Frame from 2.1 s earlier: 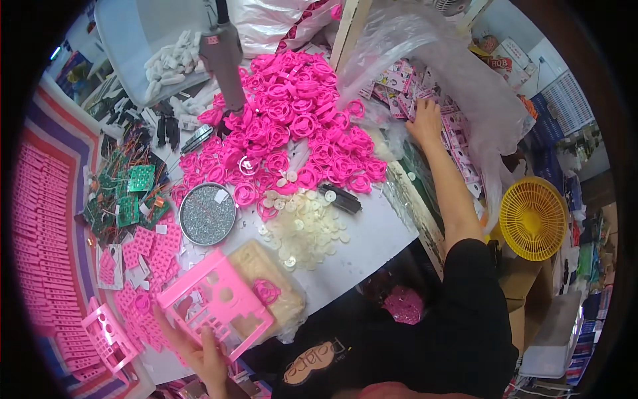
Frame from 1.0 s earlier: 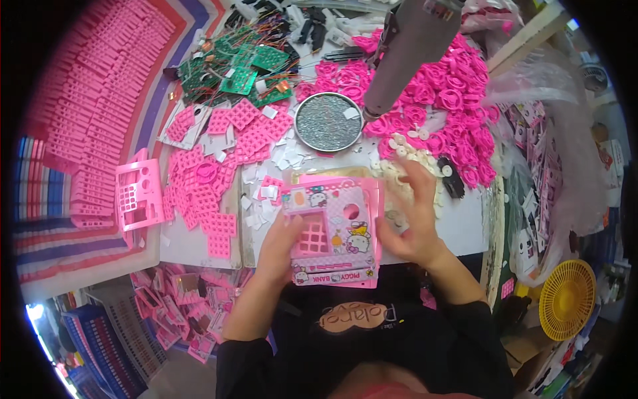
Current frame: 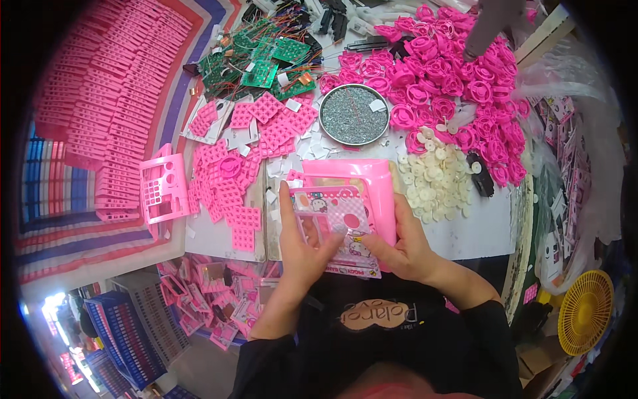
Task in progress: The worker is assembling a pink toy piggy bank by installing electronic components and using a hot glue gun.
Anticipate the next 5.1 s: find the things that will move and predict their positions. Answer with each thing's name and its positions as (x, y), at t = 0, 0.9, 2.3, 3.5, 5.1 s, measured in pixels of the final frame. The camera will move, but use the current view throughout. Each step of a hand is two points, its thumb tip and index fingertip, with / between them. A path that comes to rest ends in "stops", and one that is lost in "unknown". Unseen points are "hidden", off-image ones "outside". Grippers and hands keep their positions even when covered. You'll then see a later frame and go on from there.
pink piggy bank front panel: (347, 211) (336, 217) (342, 205) (362, 196) (359, 202)
printed Hello Kitty face card: (334, 229) (338, 231) (344, 217) hidden hidden
left hand: (339, 232)/(284, 182) (287, 205)/(275, 184) (300, 225)/(311, 225) (323, 214)/(328, 196) (340, 231)/(345, 218)
right hand: (363, 242)/(369, 196) (373, 255)/(359, 210) (381, 229)/(369, 206) (387, 211)/(386, 182) (394, 247)/(385, 228)

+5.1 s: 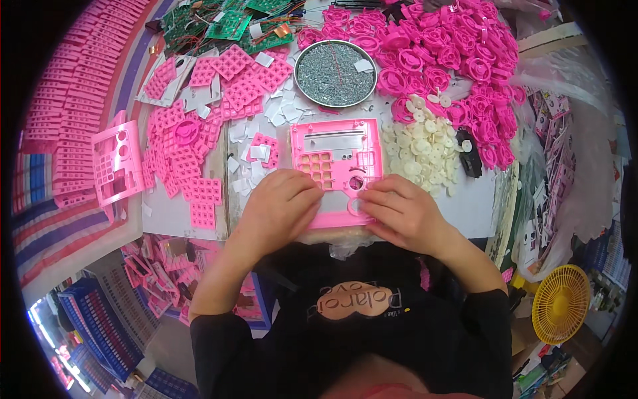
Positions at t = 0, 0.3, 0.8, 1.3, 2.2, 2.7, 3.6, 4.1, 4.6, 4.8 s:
grey electric screwdriver: (526, 31) (526, 31) (526, 31) (526, 31) (526, 31) (526, 31) (526, 31) (526, 31) (526, 31) outside
left hand: (313, 205)/(320, 191) (310, 200)/(315, 188) (329, 212)/(333, 190) (338, 218)/(346, 196) (342, 197)/(346, 190) (355, 191)/(353, 196) (338, 208)/(338, 192) (338, 209)/(337, 194) (329, 92)/(323, 86) (336, 84)/(333, 76)
right hand: (374, 224)/(366, 204) (376, 225)/(366, 203) (373, 229)/(363, 211) (401, 144)/(402, 134) (410, 141)/(405, 132) (370, 189)/(371, 180) (359, 183)/(359, 172) (361, 185)/(362, 171) (431, 116)/(461, 99) (454, 17)/outside

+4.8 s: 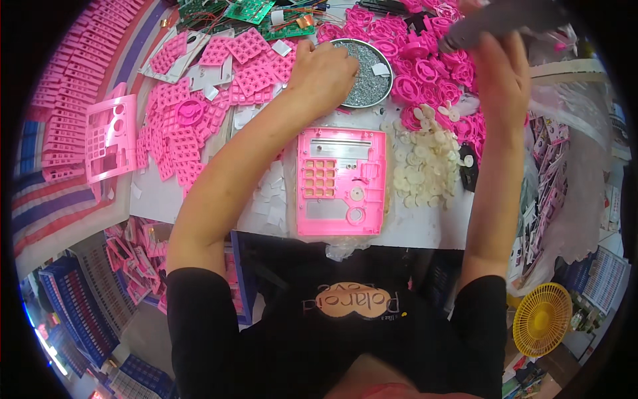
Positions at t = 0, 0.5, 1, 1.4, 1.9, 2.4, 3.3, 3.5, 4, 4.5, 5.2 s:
grey electric screwdriver: (503, 22) (526, 68) (512, 229) (472, 201) (421, 225) (516, 116) outside stops
pink button keypad: hidden hidden hidden hidden hidden hidden (306, 225) (313, 192) (310, 180) hidden hidden
left hand: (347, 84)/(345, 75) (353, 90)/(345, 88) (363, 215)/(364, 210) (353, 210)/(352, 194) (351, 210)/(348, 204) (250, 77)/(243, 73) (290, 216)/(294, 210) (299, 211)/(302, 200) (300, 203)/(304, 191) (247, 12)/(225, 22) outside
right hand: (481, 39)/(487, 11) (451, 77)/(454, 13) (418, 255)/(439, 182) (388, 209)/(405, 164) (350, 207)/(359, 186) (427, 129)/(440, 80) (326, 213)/(326, 199) (321, 180)/(325, 170) (327, 218)/(320, 173) (324, 242)/(316, 178) (323, 238)/(310, 178)

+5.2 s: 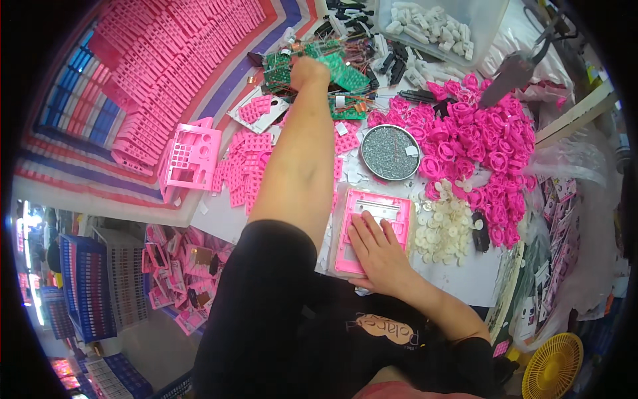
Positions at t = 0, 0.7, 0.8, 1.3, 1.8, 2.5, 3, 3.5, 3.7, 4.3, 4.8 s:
brown-backed circuit board with wires: hidden (343, 197) (355, 205) (334, 216) (327, 211) (332, 266) (369, 292) (364, 235) stops
left hand: (319, 69)/(308, 70) (325, 225)/(332, 215) (317, 237)/(311, 213) (334, 230)/(338, 211) (327, 223)/(332, 205) (336, 270)/(343, 262) (362, 303)/(376, 285) (330, 293)/(336, 263) (336, 273)/(337, 250) (355, 276)/(358, 247) (355, 244)/(356, 231)
right hand: (354, 281)/(353, 230) (364, 188)/(352, 178) (368, 196)/(359, 187) (400, 196)/(387, 185) (397, 190)/(391, 189) (458, 283)/(464, 259) (385, 300)/(371, 271) (371, 233)/(363, 213) (372, 232)/(370, 209) (371, 265)/(366, 235) (368, 260)/(363, 231)

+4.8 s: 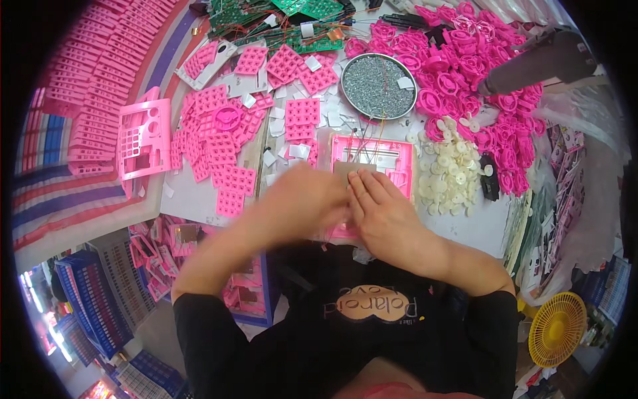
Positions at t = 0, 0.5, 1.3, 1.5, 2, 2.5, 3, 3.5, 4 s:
grey electric screwdriver: (536, 62) (536, 62) (536, 62) (524, 62) (509, 123) (538, 92) (538, 92) (538, 92) (532, 125)
left hand: (347, 203)/(345, 186) (374, 72)/(362, 70) (345, 217)/(341, 212) (346, 213)/(346, 209) (344, 214)/(346, 211) stops
right hand: (364, 219)/(354, 185) (363, 221)/(353, 188) (438, 190)/(428, 162) (529, 88)/(518, 43) (417, 155)/(420, 91) (466, 158)/(495, 118) (376, 231)/(371, 225) (385, 229)/(372, 203) (524, 145)/(524, 84)

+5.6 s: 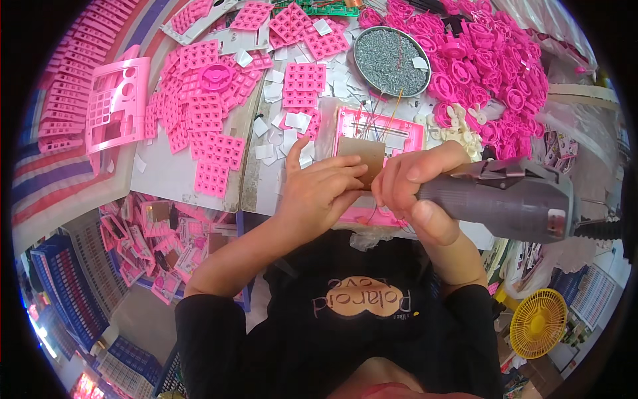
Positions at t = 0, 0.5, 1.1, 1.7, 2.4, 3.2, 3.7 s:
grey electric screwdriver: (493, 198) (475, 208) (537, 189) (541, 180) (542, 206) (505, 162) (470, 172)
left hand: (355, 193)/(355, 187) (336, 204)/(361, 146) (370, 142)/(376, 135) (389, 54)/(377, 54) (378, 189)/(378, 178) (385, 51)/(374, 49) (353, 163)/(355, 155)
right hand: (415, 215)/(417, 169) (387, 213)/(392, 179) (469, 203)/(461, 142) (494, 182)/(490, 137) (485, 213)/(486, 166) (433, 155)/(439, 126) (383, 159)/(401, 146)

